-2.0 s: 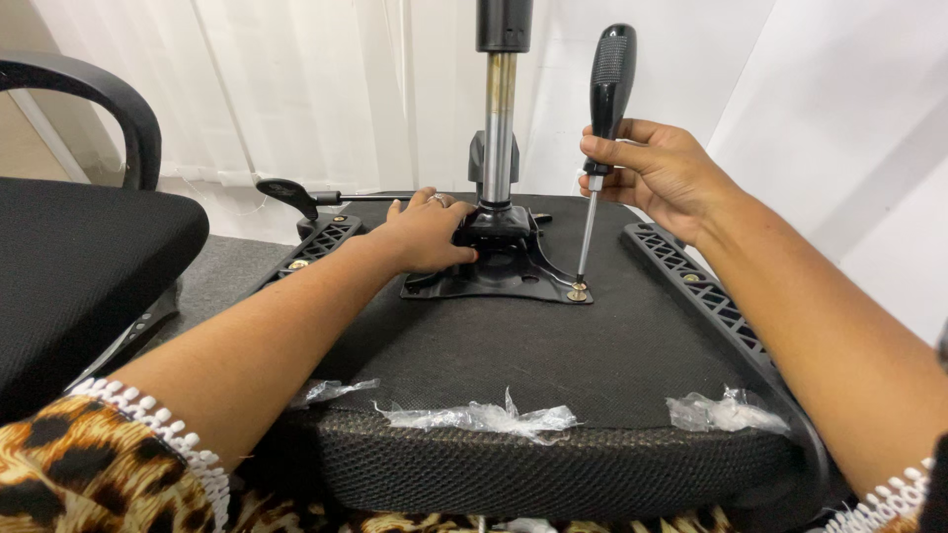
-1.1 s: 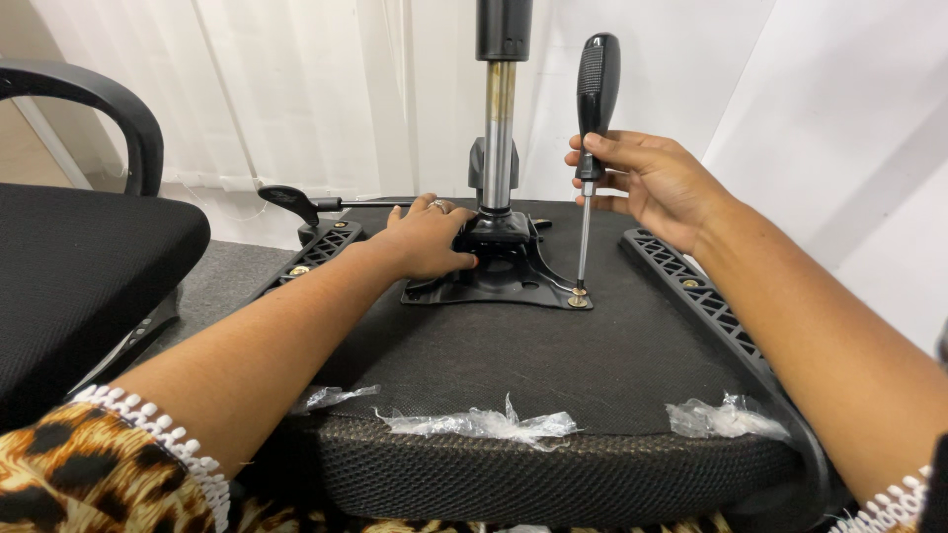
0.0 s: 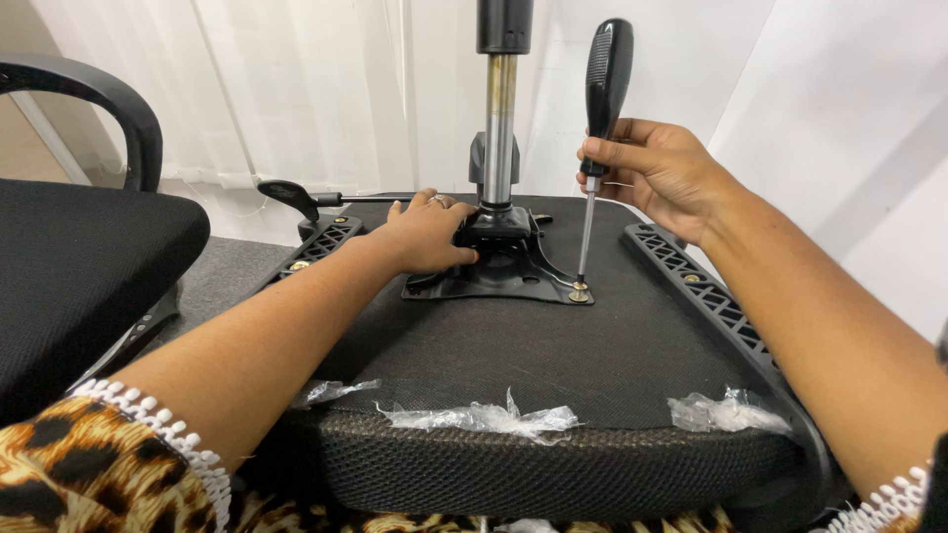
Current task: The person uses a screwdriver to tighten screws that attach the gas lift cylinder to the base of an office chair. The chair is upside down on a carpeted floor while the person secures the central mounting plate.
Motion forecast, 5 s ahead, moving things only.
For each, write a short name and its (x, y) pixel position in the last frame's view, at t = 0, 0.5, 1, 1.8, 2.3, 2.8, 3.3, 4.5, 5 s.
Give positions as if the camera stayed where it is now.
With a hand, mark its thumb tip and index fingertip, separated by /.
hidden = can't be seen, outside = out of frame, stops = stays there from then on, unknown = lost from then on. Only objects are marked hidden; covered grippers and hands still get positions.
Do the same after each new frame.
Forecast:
black-handled screwdriver: (597, 154) (599, 155) (593, 153) (597, 154) (599, 155) (617, 157) (600, 152) stops
right hand: (585, 148)/(590, 145) (598, 135)/(578, 130) (589, 141)/(592, 113) (599, 143)/(587, 124) (596, 141)/(597, 117) (599, 133)/(616, 114) (600, 121)/(589, 113) (610, 123)/(593, 110) (606, 130)/(599, 115)

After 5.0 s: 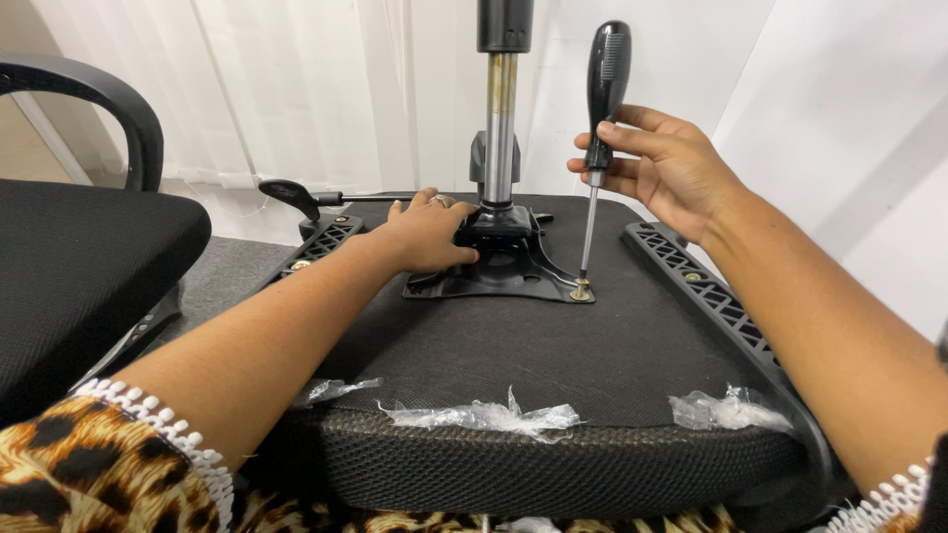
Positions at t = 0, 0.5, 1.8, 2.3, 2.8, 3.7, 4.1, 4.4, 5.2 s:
black-handled screwdriver: (600, 151) (610, 155) (614, 159) (618, 164) (620, 165) (620, 169) stops
left hand: (477, 260)/(470, 209) (476, 259)/(470, 209) (486, 242)/(474, 216) (575, 309)/(588, 284) (571, 306)/(588, 281) (565, 287)/(591, 281) (563, 270)/(583, 254) (562, 265)/(554, 270) (574, 292)/(561, 287)
right hand: (604, 129)/(596, 114) (591, 143)/(598, 129) (602, 142)/(603, 133) (606, 147)/(610, 144) (609, 146)/(613, 146) (606, 152)/(613, 146) stops

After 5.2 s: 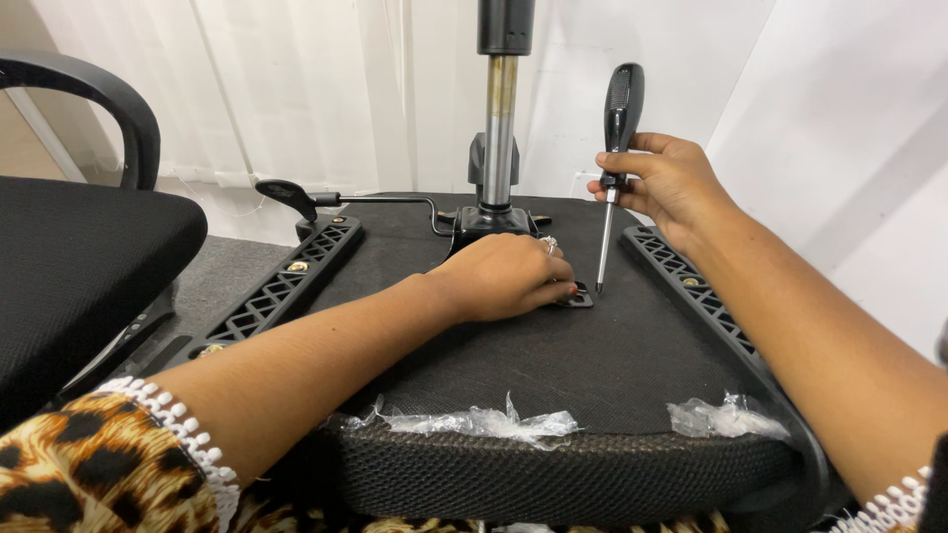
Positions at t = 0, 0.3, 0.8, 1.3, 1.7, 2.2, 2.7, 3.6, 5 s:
black-handled screwdriver: (615, 175) (596, 178) (499, 210) (406, 201) (388, 233) (350, 246) (346, 244) (343, 243) (362, 236)
brass screw: hidden hidden hidden hidden (296, 197) (192, 234) hidden hidden outside
left hand: (572, 293)/(559, 289) (515, 198)/(496, 209) (392, 157)/(391, 187) (377, 176)/(383, 195) (311, 163)/(330, 165) (209, 210)/(226, 194) (98, 292)/(98, 271) outside (246, 168)/(241, 171)
right hand: (601, 158)/(607, 150) (580, 162)/(583, 152) (483, 208)/(487, 180) (387, 179)/(386, 195) (366, 212)/(368, 220) (321, 233)/(325, 238) (318, 231)/(323, 241) (314, 233)/(318, 239) (329, 229)/(335, 220)

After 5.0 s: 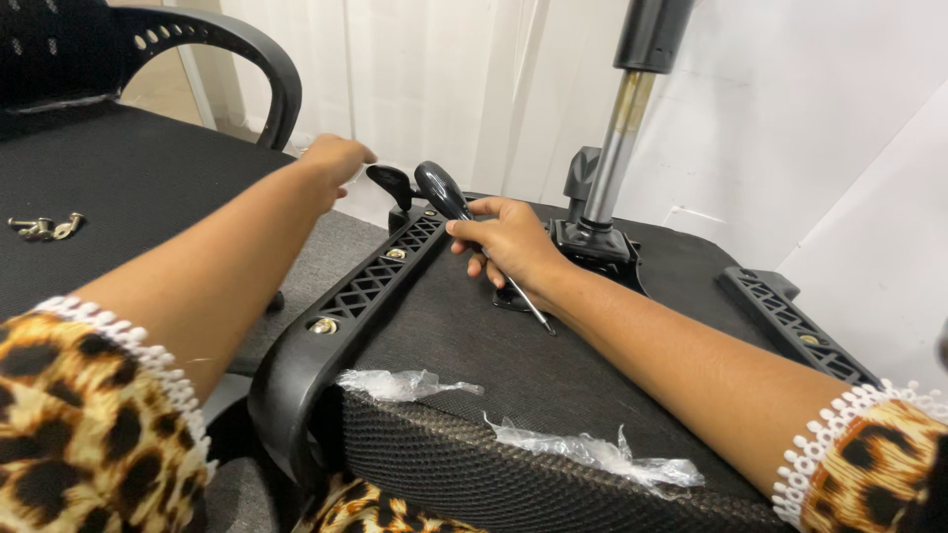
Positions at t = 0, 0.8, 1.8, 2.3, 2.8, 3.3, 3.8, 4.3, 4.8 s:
black-handled screwdriver: (477, 240) (576, 163) (733, 177) (700, 168) (689, 152) (690, 153) (690, 149) stops
black chair adjustment lever: (407, 188) (446, 199) (444, 183) stops
left hand: (372, 155)/(364, 157) (560, 232)/(528, 217) (546, 218)/(524, 215) (550, 221)/(531, 211) (547, 216)/(531, 209) (547, 217)/(529, 210) (550, 222)/(550, 212) (598, 235)/(601, 169) (612, 226)/(610, 161)
right hand: (452, 227)/(453, 220) (552, 150)/(566, 128) (717, 158)/(704, 175) (703, 153)/(717, 154) (690, 139)/(708, 130) (691, 137)/(708, 128) (684, 136)/(702, 126) (667, 145)/(722, 93) (675, 158)/(738, 64)

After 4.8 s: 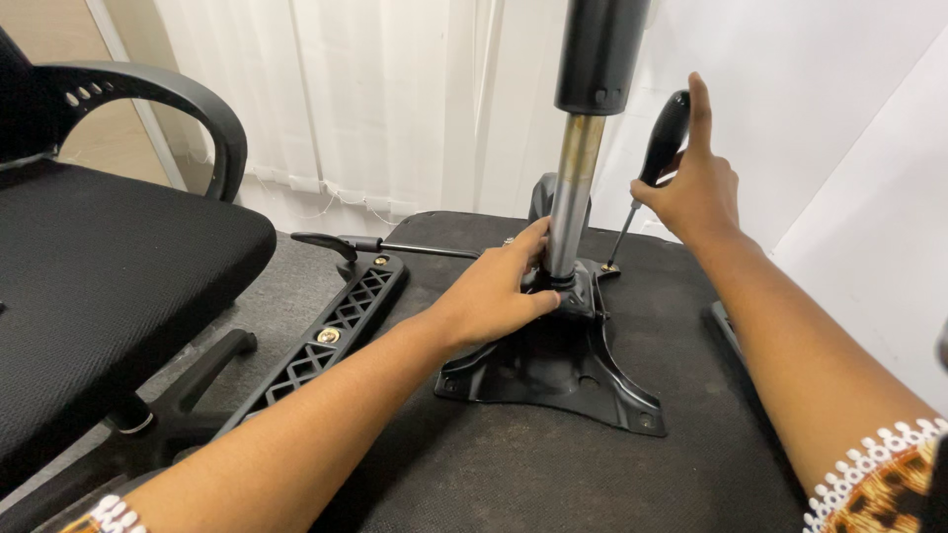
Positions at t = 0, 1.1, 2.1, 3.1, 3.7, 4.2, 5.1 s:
left hand: (554, 300)/(552, 214) (576, 297)/(560, 215) (580, 296)/(559, 215) (576, 295)/(554, 216) stops
right hand: (639, 190)/(704, 80) (624, 167)/(661, 83) (617, 144)/(650, 130) (641, 182)/(650, 172) (617, 167)/(674, 93) (634, 151)/(669, 90) (641, 138)/(667, 139)

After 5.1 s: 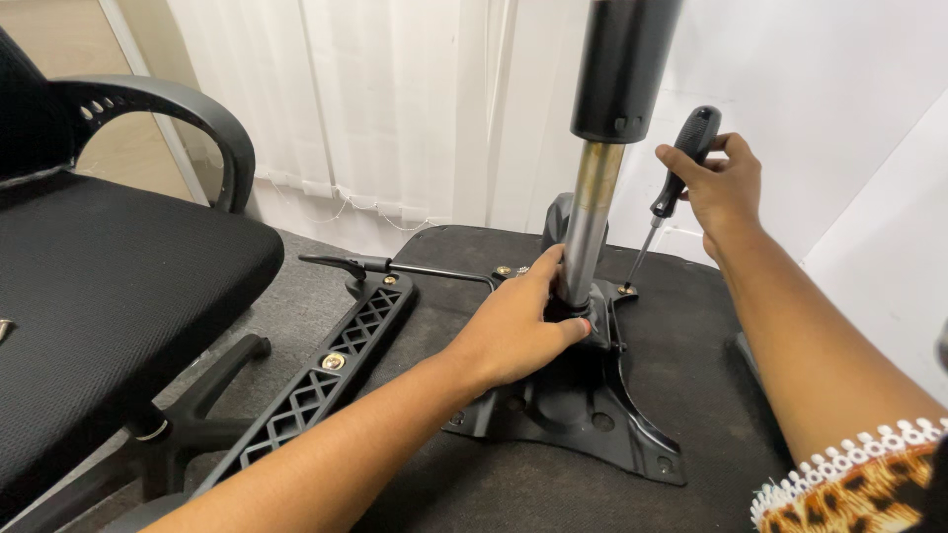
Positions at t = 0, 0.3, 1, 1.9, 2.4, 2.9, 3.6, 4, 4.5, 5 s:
right hand: (661, 153)/(689, 153) (640, 172)/(665, 159) (646, 192)/(690, 113) (653, 183)/(694, 99) (653, 188)/(695, 104) (653, 183)/(697, 101) (615, 197)/(672, 106) (647, 193)/(688, 102) (650, 196)/(711, 105) (652, 196)/(683, 111)

